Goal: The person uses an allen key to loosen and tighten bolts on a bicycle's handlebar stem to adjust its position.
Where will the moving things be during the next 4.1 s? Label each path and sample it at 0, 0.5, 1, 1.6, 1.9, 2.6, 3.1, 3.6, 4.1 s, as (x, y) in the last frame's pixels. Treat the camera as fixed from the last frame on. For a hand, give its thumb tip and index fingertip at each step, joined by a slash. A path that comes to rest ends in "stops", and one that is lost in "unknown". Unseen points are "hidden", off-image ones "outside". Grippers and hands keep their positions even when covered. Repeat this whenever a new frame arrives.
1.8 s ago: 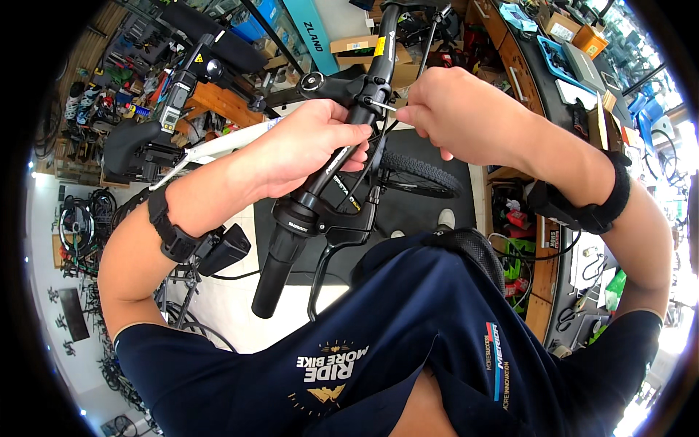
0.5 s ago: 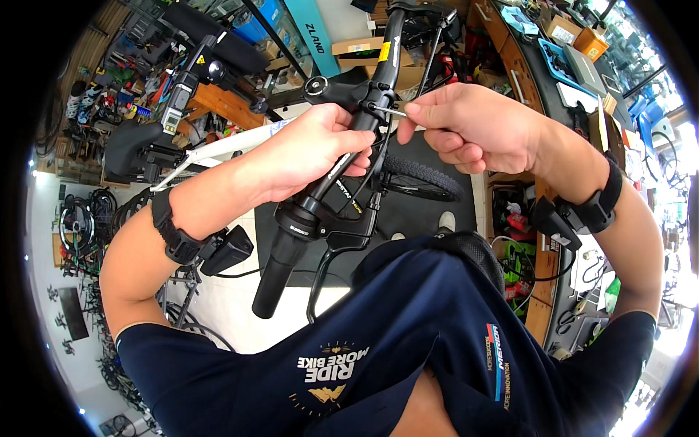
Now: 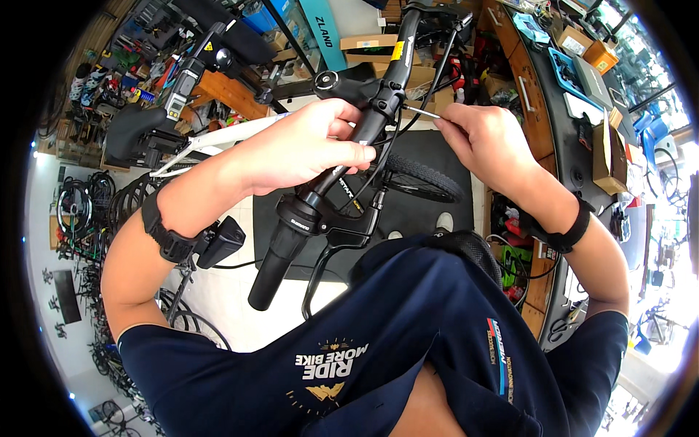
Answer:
silver allen key: (426, 114) (427, 115) (433, 122) (430, 127) (435, 134) (438, 114) (447, 120) stops
left hand: (371, 151)/(367, 131) (254, 364)/(234, 273) (453, 291)/(450, 240) (410, 119)/(425, 106) (403, 116)/(415, 116) (417, 108)/(434, 106) (424, 105)/(432, 117) (432, 106)/(449, 111) (429, 96)/(434, 116)
right hand: (442, 125)/(454, 127) (440, 125)/(447, 131) (427, 115)/(441, 132) (419, 113)/(426, 133) (436, 122)/(438, 139) (466, 128)/(460, 134) (473, 147)/(473, 108) (473, 107)/(458, 125) (469, 149)/(469, 121)

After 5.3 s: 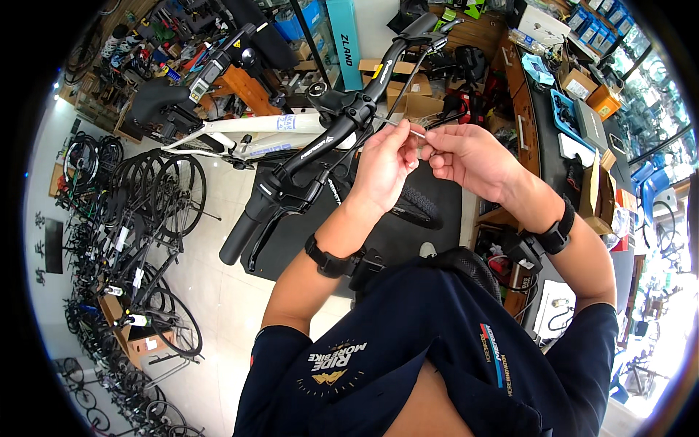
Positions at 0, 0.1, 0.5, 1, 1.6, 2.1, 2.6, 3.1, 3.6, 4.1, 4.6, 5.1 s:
silver allen key: (413, 132) (407, 133) (413, 131) (410, 135) (405, 135) (400, 134) (398, 131) (399, 133) (389, 140) (387, 141) (392, 133) (400, 128)
black bicycle handlebar: (362, 109) (362, 109) (362, 109) (362, 109) (362, 109) (353, 114) (354, 114) (352, 115) (328, 121) (319, 127) (329, 122) (353, 114)
left hand: (402, 118)/(414, 134) (399, 119)/(414, 133) (404, 118)/(415, 133) (401, 119)/(418, 133) (348, 299)/(337, 272) (265, 266)/(238, 210) (283, 264)/(242, 227) (279, 265)/(231, 219) (239, 249)/(218, 233) (242, 253)/(230, 242) (227, 248)/(217, 242) (234, 243)/(224, 236)
right hand: (429, 131)/(423, 144) (424, 136)/(423, 139) (437, 147)/(434, 136) (427, 165)/(429, 139) (427, 147)/(424, 152) (424, 157)/(437, 152) (420, 146)/(427, 155) (418, 141)/(416, 162) (397, 157)/(399, 172) (396, 154)/(394, 171) (410, 141)/(408, 157) (428, 138)/(420, 140)

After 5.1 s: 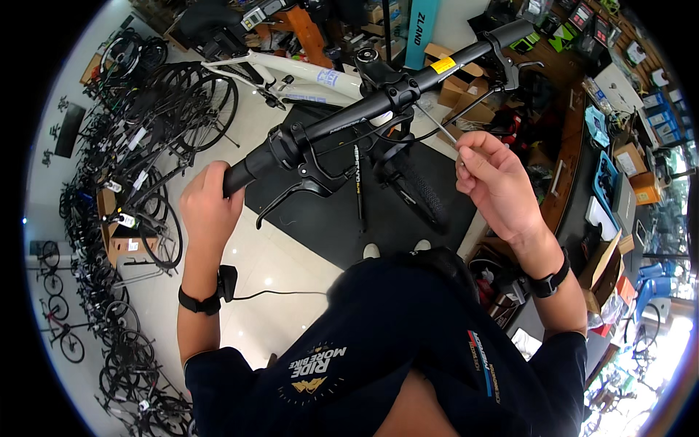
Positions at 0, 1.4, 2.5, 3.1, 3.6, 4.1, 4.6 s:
silver allen key: (440, 127) (436, 171) (444, 165) (442, 167) (435, 168) (440, 164) (436, 169)
black bicycle handlebar: (400, 93) (391, 148) (411, 135) (406, 140) (398, 147) (404, 141) (405, 136)
left hand: (235, 179)/(227, 171) (235, 211)/(226, 200) (237, 180)/(229, 190) (245, 185)/(237, 195) (239, 208)/(233, 195) (241, 217)/(235, 199) (247, 199)/(242, 178)
right hand: (465, 149)/(456, 146) (449, 209)/(441, 200) (448, 191)/(447, 191) (446, 189)/(448, 192) (441, 195)/(440, 197) (445, 189)/(442, 196) (451, 192)/(445, 192)

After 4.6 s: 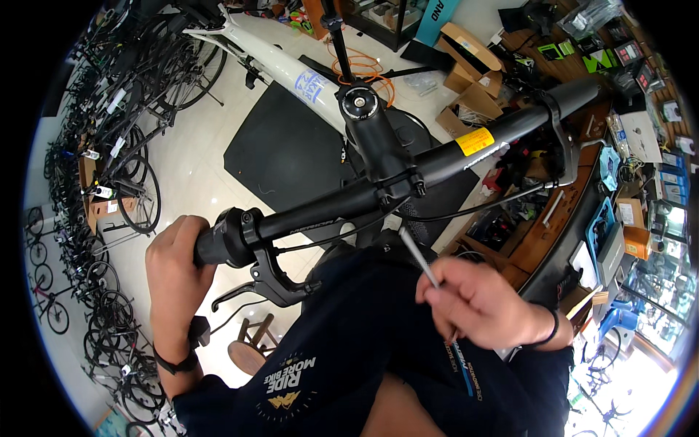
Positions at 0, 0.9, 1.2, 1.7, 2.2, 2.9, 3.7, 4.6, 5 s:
silver allen key: (424, 264) (426, 242) (421, 243) (423, 249) (423, 239) (412, 258) (410, 254) (434, 244) hidden
black bicycle handlebar: (398, 184) (404, 195) (395, 195) (396, 197) (395, 196) (387, 199) (389, 194) (396, 192) (392, 187)
left hand: (210, 253)/(200, 236) (214, 261)/(212, 242) (209, 265)/(207, 243) (203, 259)/(200, 243) (208, 262)/(206, 240) (211, 257)/(204, 240) (209, 257)/(206, 240) (207, 259)/(203, 236) (200, 266)/(188, 241)
right hand: (433, 300)/(425, 297) (425, 217)/(417, 159) (423, 215)/(412, 159) (420, 216)/(411, 158) (421, 217)/(424, 156) (412, 223)/(403, 160) (409, 220)/(397, 158) (440, 218)/(444, 149) (604, 97)/(610, 83)

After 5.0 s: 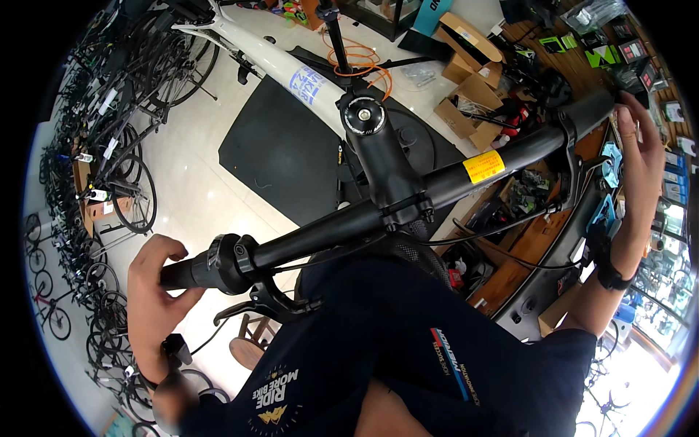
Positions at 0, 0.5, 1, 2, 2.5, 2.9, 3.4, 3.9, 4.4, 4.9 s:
silver allen key: hidden hidden hidden (637, 126) (619, 85) (625, 95) hidden hidden hidden hidden
black bicycle handlebar: (404, 205) (404, 206) (376, 209) (396, 203) (403, 196) (400, 200) (414, 201) (412, 200) (404, 201) (412, 195)
left hand: (199, 279)/(184, 256) (191, 280)/(180, 270) (177, 240)/(164, 249) (185, 245)/(176, 268) (196, 271)/(184, 262) (196, 245)/(180, 260) (191, 243)/(185, 261) (198, 252)/(186, 265) (190, 245)/(187, 259) (206, 264)/(195, 275)
right hand: (619, 106)/(624, 91) (600, 79)/(591, 92) (591, 90)/(587, 111) (599, 88)/(590, 101) (582, 76)/(585, 96) (590, 73)/(585, 93) (594, 64)/(590, 86) (586, 64)/(591, 90) (584, 58)/(581, 80) (579, 44)/(573, 65)

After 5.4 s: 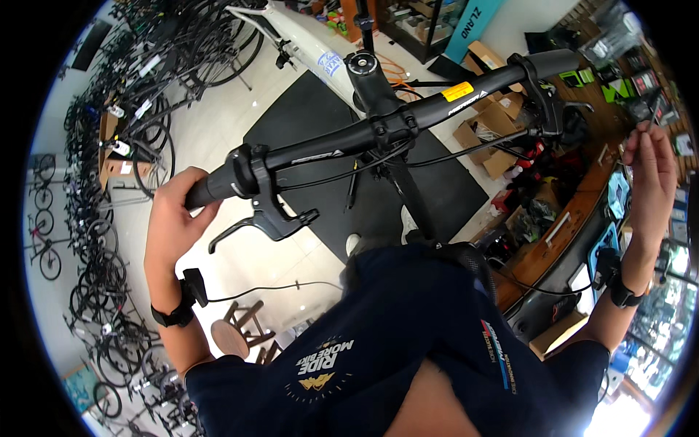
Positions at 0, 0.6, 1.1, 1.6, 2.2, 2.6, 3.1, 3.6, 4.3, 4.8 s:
silver allen key: (653, 118) (599, 57) (568, 62) (534, 90) (537, 93) (539, 95) (412, 125) (415, 107) (421, 110) (459, 102)
left hand: (212, 202)/(205, 184) (247, 234)/(231, 159) (271, 243)/(245, 133) (283, 233)/(267, 144) (282, 227)/(259, 141) (290, 230)/(260, 138) (290, 225)/(257, 130) (290, 222)/(259, 128) (297, 227)/(259, 130) (291, 227)/(245, 136)
right hand: (640, 129)/(631, 118) (578, 47)/(573, 55) (553, 93)/(540, 26) (545, 133)/(514, 49) (539, 133)/(516, 48) (531, 137)/(517, 50) (439, 106)/(430, 87) (439, 107)/(435, 78) (435, 122)/(435, 100) (486, 89)/(499, 73)

